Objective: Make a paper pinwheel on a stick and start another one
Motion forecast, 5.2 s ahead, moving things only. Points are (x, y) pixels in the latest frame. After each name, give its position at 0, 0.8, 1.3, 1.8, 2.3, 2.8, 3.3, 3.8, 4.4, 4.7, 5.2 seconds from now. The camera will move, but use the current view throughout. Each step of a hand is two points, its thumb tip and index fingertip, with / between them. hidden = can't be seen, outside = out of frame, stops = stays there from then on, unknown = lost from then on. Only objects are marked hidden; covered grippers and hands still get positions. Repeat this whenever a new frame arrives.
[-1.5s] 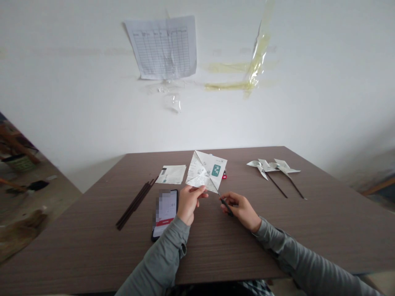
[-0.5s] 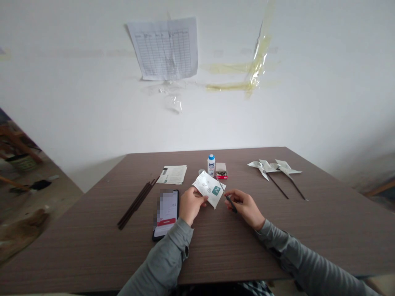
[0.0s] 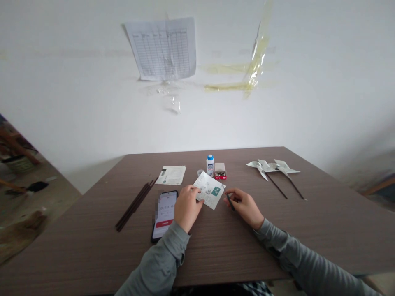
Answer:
printed paper square with green patch: (209, 189) (212, 198) stops
small black-handled scissors: (229, 199) (218, 194) (217, 194) (211, 193) (207, 194) (197, 191) (192, 187) (191, 184) (190, 179) stops
left hand: (199, 199)/(202, 195) (205, 205)/(209, 204) (206, 204)/(209, 204) (205, 205)/(209, 201) (205, 204)/(209, 206) (189, 200)/(196, 202) (184, 195)/(190, 195) (194, 195)/(198, 196) (194, 191)/(197, 186) (201, 198)/(206, 192) (201, 202)/(207, 195)
right hand: (222, 199)/(223, 196) (220, 196)/(217, 194) (225, 191)/(219, 190) (223, 196)/(218, 199) (217, 199)/(212, 194) (218, 201)/(213, 195) (217, 201)/(212, 195) (218, 202)/(212, 195) (218, 201)/(213, 195) (217, 201)/(212, 194) (221, 197)/(215, 194)

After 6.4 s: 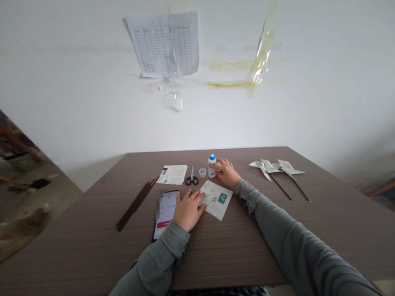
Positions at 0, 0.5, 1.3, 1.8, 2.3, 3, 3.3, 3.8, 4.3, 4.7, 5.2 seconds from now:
white glue bottle with blue top: (212, 166) (214, 165) (231, 178) (227, 181) (222, 185) (223, 184) (222, 184) (223, 183) (222, 184) (223, 183) (227, 180)
left hand: (200, 205)/(207, 197) (201, 205)/(207, 195) (203, 206)/(208, 197) (206, 207)/(209, 198) stops
right hand: (215, 171)/(204, 165) (222, 168)/(206, 164) (234, 177)/(225, 166) (217, 187)/(224, 189) (214, 191)/(221, 192) (215, 189)/(223, 192) (216, 190)/(223, 192) (215, 189)/(223, 192) (215, 190)/(222, 192) (215, 190)/(223, 192) (217, 187)/(221, 186)

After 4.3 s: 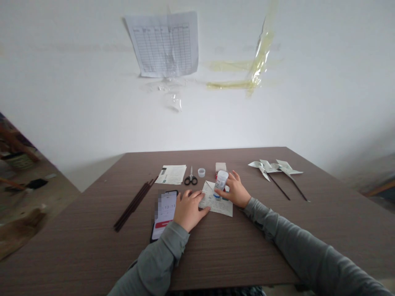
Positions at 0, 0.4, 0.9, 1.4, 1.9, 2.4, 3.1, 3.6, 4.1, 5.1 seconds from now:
white glue bottle with blue top: (220, 184) (221, 184) (225, 180) (231, 180) (230, 175) (232, 174) (230, 175) (226, 172) (214, 162) (209, 166)
left hand: (206, 208)/(208, 196) (206, 207)/(208, 196) (205, 207)/(207, 196) (205, 207)/(207, 197) (201, 205)/(205, 197) (195, 202)/(201, 196) (199, 205)/(202, 197) stops
right hand: (213, 190)/(221, 192) (214, 190)/(222, 193) (215, 187)/(220, 187) (226, 181)/(221, 171) (234, 179)/(224, 170) (228, 176)/(230, 178) (226, 175)/(233, 175) (223, 173)/(227, 172) (211, 165)/(214, 164) (210, 170)/(209, 166)

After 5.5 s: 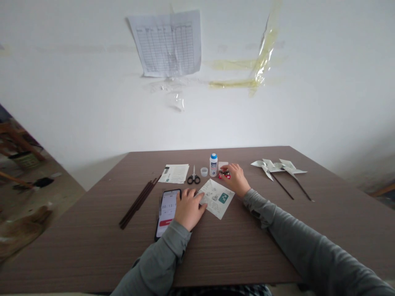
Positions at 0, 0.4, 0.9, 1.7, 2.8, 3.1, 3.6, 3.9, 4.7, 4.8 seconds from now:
left hand: (202, 204)/(204, 195) (202, 204)/(204, 194) (202, 203)/(205, 195) (202, 203)/(205, 194) (206, 204)/(210, 195) (206, 205)/(212, 195) (209, 205)/(216, 196) stops
right hand: (221, 176)/(218, 171) (223, 199)/(220, 199) (223, 209)/(221, 205) (227, 203)/(218, 202) (220, 195)/(219, 196) (222, 194)/(218, 197) (223, 194)/(220, 198) stops

